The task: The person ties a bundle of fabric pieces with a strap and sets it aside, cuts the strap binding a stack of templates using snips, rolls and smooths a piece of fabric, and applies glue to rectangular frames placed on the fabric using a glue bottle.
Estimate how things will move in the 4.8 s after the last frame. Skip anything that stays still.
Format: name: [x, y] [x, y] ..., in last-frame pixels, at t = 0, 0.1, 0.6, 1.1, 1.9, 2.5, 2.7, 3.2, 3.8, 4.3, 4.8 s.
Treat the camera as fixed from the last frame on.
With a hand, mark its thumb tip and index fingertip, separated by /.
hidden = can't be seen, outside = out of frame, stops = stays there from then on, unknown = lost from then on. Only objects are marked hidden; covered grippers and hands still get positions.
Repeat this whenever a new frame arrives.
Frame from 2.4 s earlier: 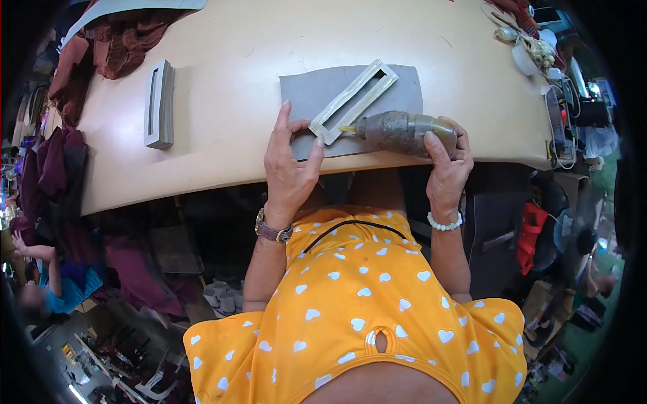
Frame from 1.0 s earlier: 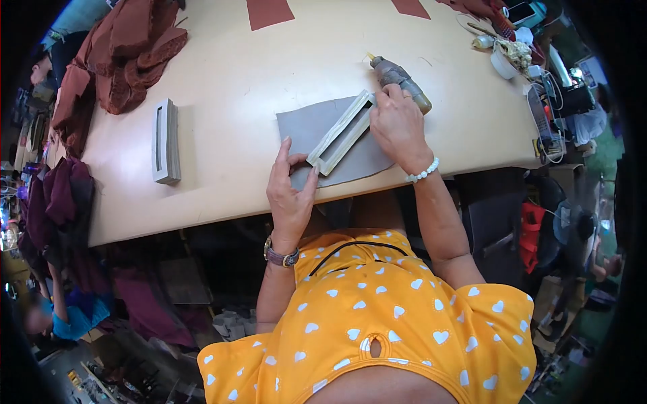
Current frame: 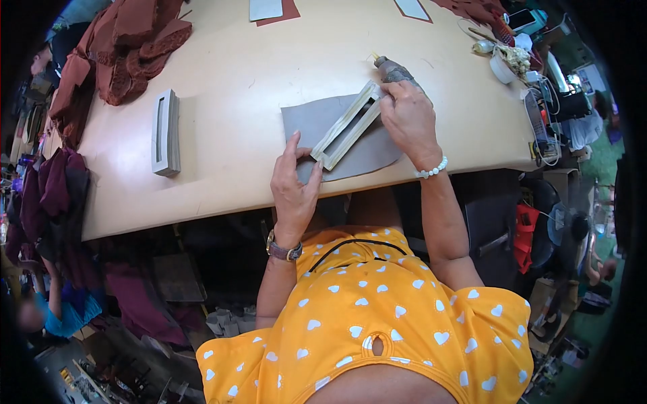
brown glue bottle with yellow nozzle: [398, 76] [398, 76] [398, 76] [398, 76] [398, 76] [403, 85] [419, 81] [423, 104] [420, 97] [408, 109] [370, 149]
grey slotted rectangular frame: [349, 125] [349, 125] [375, 119] [516, 134] [516, 128] stops
right hand: [387, 97]/[387, 92] [388, 96]/[387, 92] [419, 87]/[412, 88] [526, 157]/[530, 155] [519, 151]/[533, 150] [402, 105]/[427, 84] [421, 95]/[443, 80] [441, 108]/[450, 99] [438, 95]/[445, 94] [429, 104]/[435, 103] [387, 143]/[399, 134]

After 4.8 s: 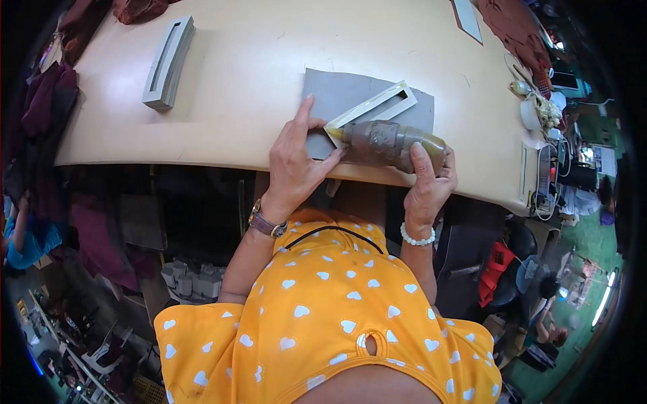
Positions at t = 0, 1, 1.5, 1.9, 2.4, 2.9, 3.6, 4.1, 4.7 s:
brown glue bottle with yellow nozzle: [392, 144] [417, 136] [451, 141] [457, 134] [434, 144] [397, 168] [449, 96] stops
grey slotted rectangular frame: [371, 110] [371, 110] [371, 110] [371, 110] [371, 110] [371, 110] [371, 110] [372, 113] [394, 118]
left hand: [338, 151]/[310, 95] [337, 150]/[312, 95] [339, 150]/[314, 95] [337, 150]/[316, 98] [337, 150]/[315, 97] [320, 141]/[309, 97] [329, 142]/[313, 97] stops
right hand: [413, 145]/[426, 140] [440, 137]/[451, 133] [480, 152]/[474, 145] [478, 141]/[481, 140] [456, 150]/[464, 143] [422, 170]/[429, 157] [438, 108]/[446, 94] [421, 99]/[418, 95] [451, 101]/[441, 96]

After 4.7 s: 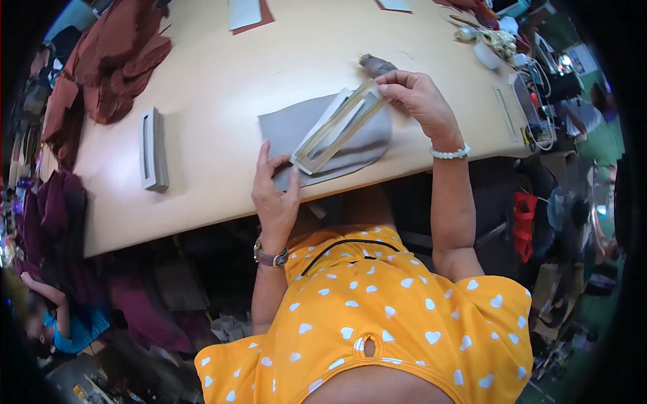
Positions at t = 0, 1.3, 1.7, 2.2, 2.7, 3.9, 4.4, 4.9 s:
brown glue bottle with yellow nozzle: [384, 72] [384, 72] [384, 72] [384, 72] [401, 96] [386, 104] [355, 143] [414, 114]
grey slotted rectangular frame: [343, 126] [498, 115] stops
left hand: [291, 170]/[265, 141] [285, 171]/[267, 139] [286, 170]/[265, 141] [309, 178]/[272, 142] [304, 176]/[269, 141] unknown
right hand: [382, 87]/[373, 86] [503, 143]/[520, 140] [505, 143]/[523, 142] [394, 101]/[421, 79] [423, 100]/[430, 90] [405, 98]/[416, 96] [372, 135]/[385, 126] [449, 117]/[435, 111]

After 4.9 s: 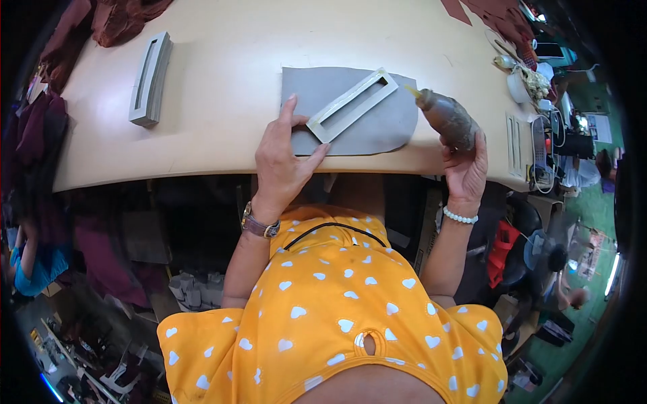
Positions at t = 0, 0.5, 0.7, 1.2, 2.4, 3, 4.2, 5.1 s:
brown glue bottle with yellow nozzle: [447, 118] [447, 113] [445, 110] [438, 113] [438, 98] [416, 111] [419, 86] [420, 93]
left hand: [321, 145]/[295, 96] [320, 145]/[295, 95] [320, 145]/[295, 96] [318, 145]/[294, 96] [301, 137]/[288, 95] [303, 140]/[288, 95] [308, 137]/[288, 94] [308, 137]/[289, 94]
right hand: [480, 133]/[466, 122] [471, 118]/[472, 113] [469, 114]/[470, 111] [461, 116]/[463, 113] [464, 97]/[462, 100] [440, 107]/[445, 106] [435, 96]/[441, 88] [409, 68]/[407, 59]

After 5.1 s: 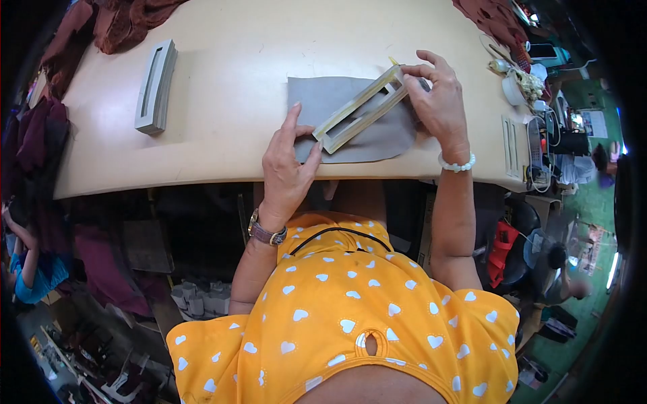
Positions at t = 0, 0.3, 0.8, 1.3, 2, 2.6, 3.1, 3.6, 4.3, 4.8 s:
brown glue bottle with yellow nozzle: [417, 95] [417, 95] [417, 95] [417, 95] [417, 95] [417, 95] [444, 107] [437, 97] [434, 94] [412, 108]
grey slotted rectangular frame: [362, 109] [396, 97] [496, 142] [498, 147] [503, 146] [499, 143] stops
left hand: [314, 145]/[296, 103] [313, 146]/[297, 106] [315, 145]/[298, 108] [314, 144]/[295, 105] [315, 145]/[297, 106] [328, 156]/[300, 107] stops
right hand: [410, 77]/[407, 69] [455, 82]/[445, 78] [506, 172]/[510, 171] [494, 172]/[512, 173] [502, 172]/[519, 177] [426, 122]/[460, 103] [463, 119]/[474, 109] [457, 99]/[463, 99] [457, 91]/[462, 97] [433, 102]/[441, 104]

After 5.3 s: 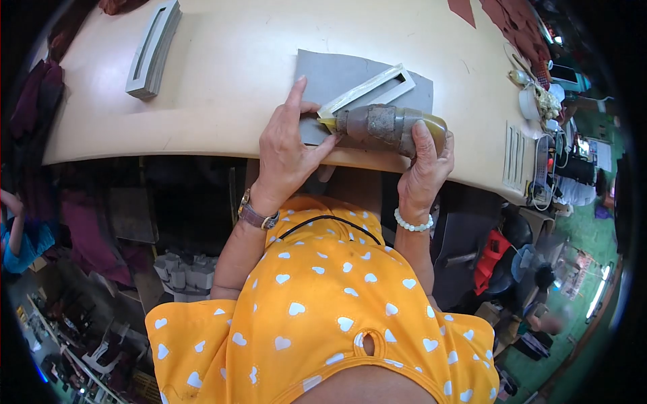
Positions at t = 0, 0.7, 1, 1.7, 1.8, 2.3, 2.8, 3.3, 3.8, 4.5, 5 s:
brown glue bottle with yellow nozzle: [389, 129] [460, 115] [455, 117] [398, 150] [411, 146] [446, 123] [393, 153] [442, 98] stops
grey slotted rectangular frame: [367, 95] [367, 95] [367, 95] [367, 95] [367, 95] [367, 95] [367, 95] [367, 95] [364, 99] [374, 97] [483, 97]
left hand: [332, 136]/[304, 78] [330, 136]/[308, 79] [331, 137]/[309, 78] [316, 123]/[304, 80] [315, 122]/[302, 80] [318, 127]/[306, 80] stops
right hand: [421, 126]/[427, 119] [486, 123]/[486, 123] [480, 124]/[481, 123] [427, 150]/[438, 140] [443, 147]/[450, 140] [472, 130]/[475, 130] [425, 152]/[431, 142] [457, 119]/[469, 117] [414, 86]/[418, 80] [429, 78]/[425, 77] [514, 145]/[512, 137]

